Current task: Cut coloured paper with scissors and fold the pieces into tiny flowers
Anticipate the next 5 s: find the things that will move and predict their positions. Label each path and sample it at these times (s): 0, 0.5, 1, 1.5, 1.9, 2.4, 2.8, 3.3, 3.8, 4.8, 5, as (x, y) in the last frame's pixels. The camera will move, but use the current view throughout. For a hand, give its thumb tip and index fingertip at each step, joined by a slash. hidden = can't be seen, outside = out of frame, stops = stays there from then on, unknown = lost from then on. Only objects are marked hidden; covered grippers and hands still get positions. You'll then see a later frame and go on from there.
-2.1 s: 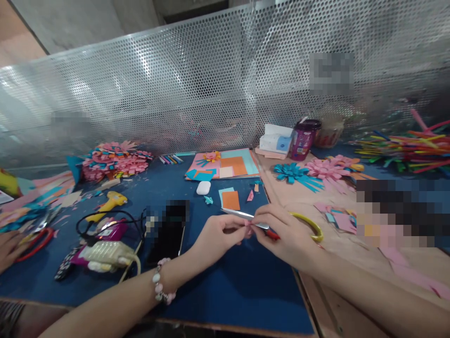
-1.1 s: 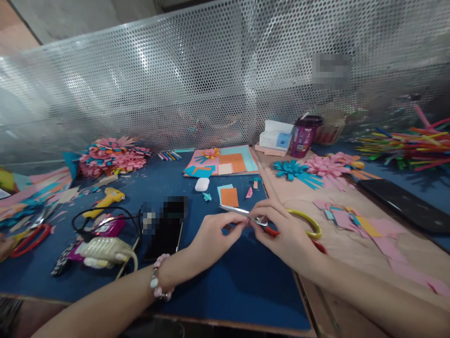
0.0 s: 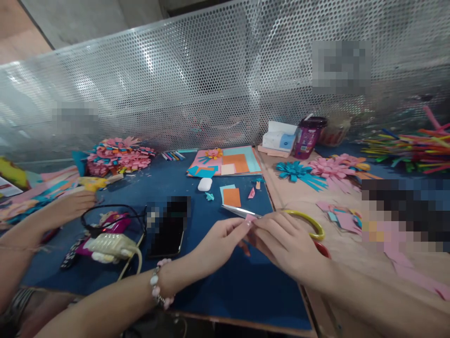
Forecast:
small folded pink paper: (250, 220) (252, 222) (255, 229) (258, 241) (250, 229) (253, 230) (247, 221) (252, 223) (252, 231) (253, 225) (266, 192)
left hand: (252, 221)/(265, 233) (252, 224)/(259, 231) (254, 229)/(263, 237) (255, 240)/(265, 246) (248, 232)/(259, 240) (252, 227)/(263, 235) (248, 219)/(255, 229) (252, 225)/(260, 232) (255, 234)/(261, 241) (260, 238)/(266, 245) (259, 235)/(263, 241)
right hand: (258, 234)/(251, 234) (257, 215)/(251, 218) (255, 225)/(260, 232) (259, 232)/(265, 238) (256, 228)/(259, 235) (254, 224)/(256, 232) (257, 230)/(246, 223) (254, 219)/(254, 227) (257, 224)/(258, 234) (257, 227)/(267, 238) (269, 193)/(275, 200)

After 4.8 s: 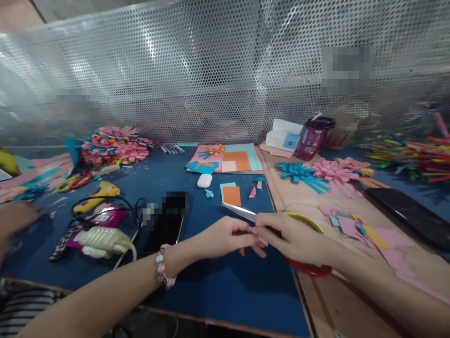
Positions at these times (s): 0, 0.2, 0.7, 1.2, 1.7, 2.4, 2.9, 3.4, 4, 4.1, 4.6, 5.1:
small folded pink paper: (255, 226) (270, 192) hidden hidden hidden hidden hidden hidden hidden hidden hidden hidden
small orange paper square: (231, 196) (231, 196) (231, 196) (231, 196) (231, 196) (242, 187) (250, 191) (249, 190) stops
left hand: (262, 241)/(268, 248) (261, 238)/(264, 243) (259, 239)/(263, 245) (258, 239)/(264, 246) (258, 238)/(263, 244) (242, 176)/(243, 176) (251, 182)/(249, 183) (258, 189)/(254, 182) (254, 187)/(252, 186) stops
right hand: (259, 228)/(269, 240) (273, 194)/(278, 201) (267, 189)/(261, 188) (250, 192)/(244, 191) (236, 197)/(230, 186) (248, 176)/(243, 190) (256, 180)/(249, 183) unknown

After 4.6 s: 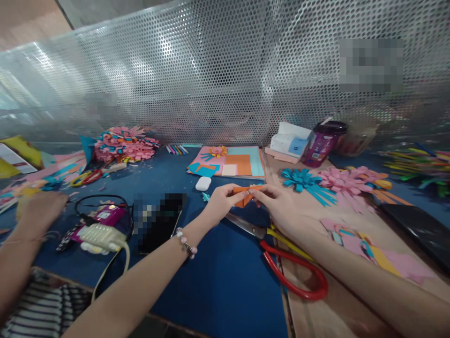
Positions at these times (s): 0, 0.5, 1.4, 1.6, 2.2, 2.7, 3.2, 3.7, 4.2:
right hand: (254, 190)/(254, 196) (252, 190)/(251, 193) (254, 189)/(254, 196) (254, 190)/(253, 195) (257, 189)/(256, 193) (258, 187)/(256, 189) (261, 187)/(259, 192) (250, 190)/(248, 198) (248, 192)/(247, 203)

